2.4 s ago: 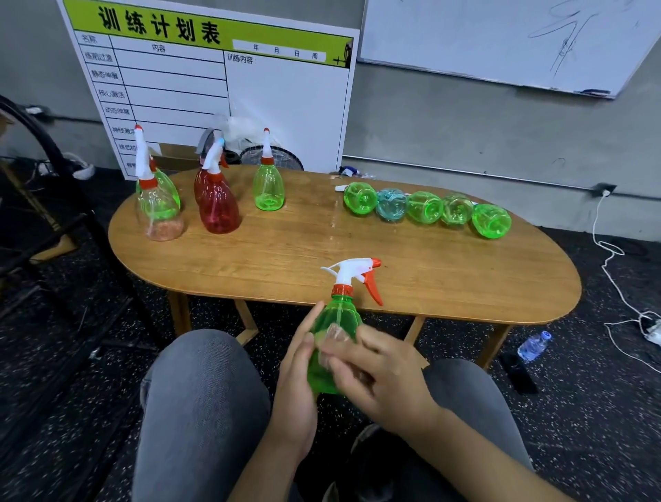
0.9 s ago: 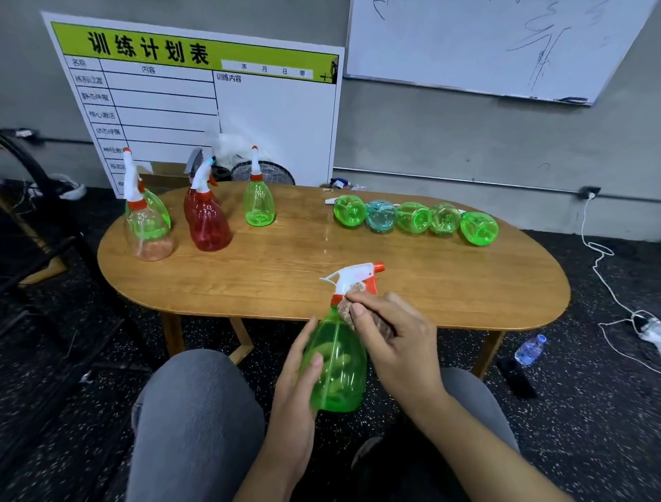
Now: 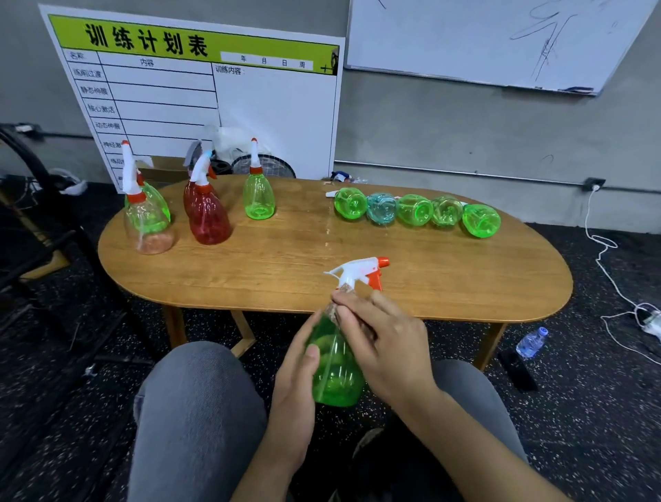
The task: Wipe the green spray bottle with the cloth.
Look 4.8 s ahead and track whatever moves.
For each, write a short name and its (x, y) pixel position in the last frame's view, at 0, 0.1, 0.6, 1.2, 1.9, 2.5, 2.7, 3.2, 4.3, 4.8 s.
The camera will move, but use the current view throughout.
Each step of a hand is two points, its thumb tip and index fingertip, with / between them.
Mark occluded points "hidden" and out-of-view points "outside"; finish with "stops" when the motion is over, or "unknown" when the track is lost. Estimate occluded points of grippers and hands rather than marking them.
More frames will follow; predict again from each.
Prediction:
brown patterned cloth: (346, 305) (339, 317) (336, 325) (319, 381) (356, 313) (356, 324) (346, 315) (342, 346) (380, 317) (334, 334)
left hand: (316, 344)/(321, 312) (311, 344)/(317, 312) (307, 340)/(319, 310) (309, 341)/(315, 314) (319, 350)/(325, 313) (315, 344)/(319, 311) (316, 351)/(323, 313) (303, 346)/(320, 315) (330, 347)/(320, 312) (309, 348)/(321, 318)
right hand: (345, 306)/(336, 290) (333, 310)/(324, 297) (336, 334)/(325, 317) (315, 402)/(304, 382) (357, 306)/(343, 290) (361, 328)/(350, 307) (346, 312)/(332, 298) (345, 354)/(332, 336) (383, 312)/(369, 296) (336, 340)/(325, 328)

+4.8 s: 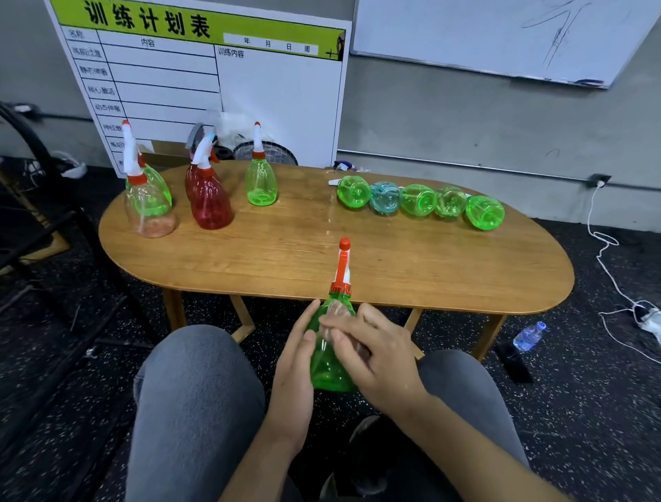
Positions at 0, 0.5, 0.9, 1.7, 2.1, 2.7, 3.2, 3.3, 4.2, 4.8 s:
brown patterned cloth: (336, 319) (360, 297) (324, 346) (321, 353) (375, 297) (332, 312) (351, 291) (343, 298) (362, 313) (367, 251)
left hand: (311, 333)/(322, 303) (310, 327)/(323, 301) (302, 329)/(314, 302) (298, 332)/(313, 303) (339, 329)/(322, 297) (310, 332)/(322, 303) (323, 325)/(326, 301) (317, 325)/(323, 302) (330, 333)/(323, 300) (347, 348)/(325, 299)
right hand: (338, 325)/(326, 313) (363, 293)/(351, 278) (323, 357)/(311, 344) (317, 366)/(307, 355) (378, 297)/(366, 277) (333, 319)/(321, 308) (351, 290)/(338, 277) (338, 296)/(324, 286) (352, 309)/(351, 285) (368, 252)/(362, 233)

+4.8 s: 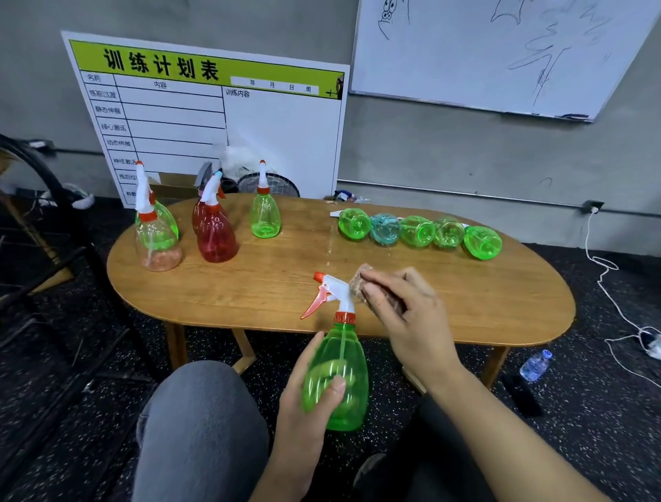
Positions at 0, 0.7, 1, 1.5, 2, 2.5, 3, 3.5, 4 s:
brown patterned cloth: (370, 289) (359, 289) (352, 287) (349, 285) (366, 290) (372, 274) (378, 302) (370, 292) (362, 273)
right hand: (371, 290)/(365, 270) (347, 290)/(344, 278) (339, 287)/(338, 275) (338, 285)/(336, 274) (353, 294)/(350, 281) (362, 266)/(356, 253) (358, 300)/(353, 298) (350, 292)/(346, 283) (349, 277)/(347, 264)

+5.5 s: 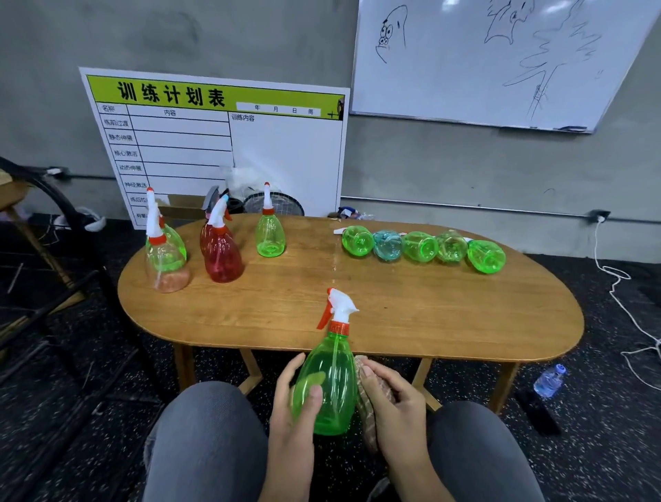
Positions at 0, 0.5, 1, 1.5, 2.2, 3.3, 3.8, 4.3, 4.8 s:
brown patterned cloth: (370, 402) (368, 403) (373, 403) (372, 402) (365, 312) (357, 308) (352, 312) (363, 319) (368, 314)
left hand: (330, 389)/(311, 352) (336, 394)/(314, 357) (317, 382)/(310, 351) (336, 386)/(313, 353) (347, 401)/(317, 352) (338, 399)/(316, 353) (336, 401)/(314, 352) (334, 396)/(311, 353) (333, 392)/(310, 351)
right hand: (363, 377)/(361, 362) (361, 379)/(358, 364) (364, 376)/(363, 362) (365, 377)/(360, 363) (352, 314)/(355, 296) (344, 311)/(343, 297) (334, 315)/(335, 303) (349, 318)/(348, 305) (353, 316)/(353, 304)

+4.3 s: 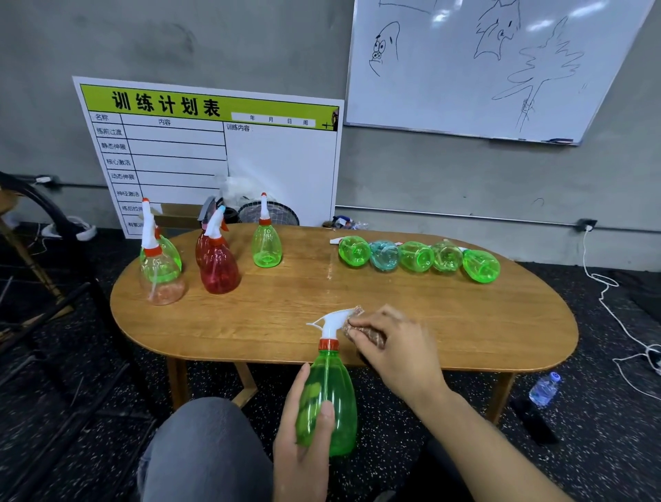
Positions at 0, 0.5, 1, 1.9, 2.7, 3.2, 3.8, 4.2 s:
green spray bottle: (328, 391) (328, 391) (327, 390) (334, 393) (334, 392) (341, 400) (350, 303) (362, 217)
brown patterned cloth: (364, 331) (369, 326) (395, 318) (388, 307) (373, 304) (357, 328) (394, 305) (460, 234)
left hand: (337, 412)/(312, 367) (335, 408)/(312, 366) (335, 408)/(309, 365) (345, 420)/(319, 367) (346, 421)/(323, 366) (356, 424)/(336, 373) (395, 364)/(334, 271) (406, 263)/(342, 172)
right hand: (350, 331)/(348, 317) (354, 329)/(353, 316) (381, 311)/(383, 297) (374, 301)/(374, 292) (364, 287)/(355, 286) (344, 315)/(337, 316) (379, 265)/(369, 259) (446, 190)/(437, 172)

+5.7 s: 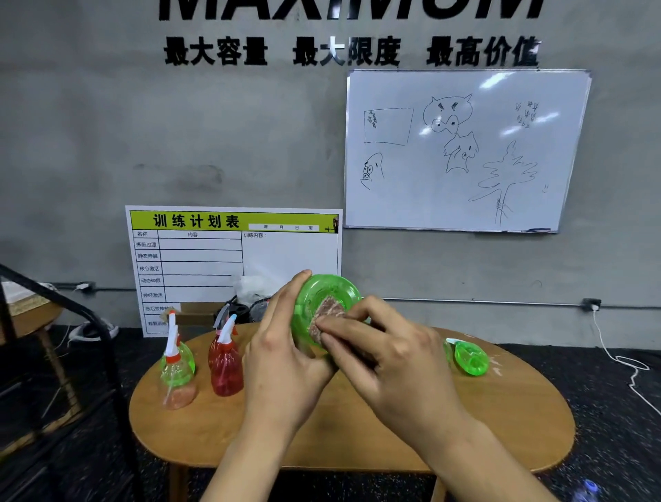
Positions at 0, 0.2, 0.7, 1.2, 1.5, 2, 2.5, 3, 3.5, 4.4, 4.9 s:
green spray bottle: (325, 308) (324, 313) (323, 315) (323, 322) (319, 327) (311, 355) (260, 366) (257, 385) (274, 362) (287, 353) (287, 353)
brown patterned cloth: (327, 317) (347, 316) (328, 321) (335, 310) (334, 326) (358, 349) (315, 405) (297, 415) (312, 389) (374, 385) (384, 377)
left hand: (330, 341)/(311, 273) (349, 346)/(308, 278) (337, 346)/(309, 280) (347, 358)/(313, 287) (341, 364)/(306, 293) (329, 384)/(296, 321) (274, 393)/(287, 374) (277, 417)/(240, 366) (282, 386)/(264, 352) (329, 375)/(299, 347) (369, 351)/(342, 331)
right hand: (328, 332)/(321, 320) (348, 328)/(340, 316) (328, 335)/(320, 325) (332, 323)/(325, 312) (334, 340)/(326, 331) (345, 328)/(339, 319) (303, 378)/(296, 371) (286, 393)/(280, 389) (308, 371)/(302, 366) (370, 369)/(366, 362) (383, 366)/(380, 359)

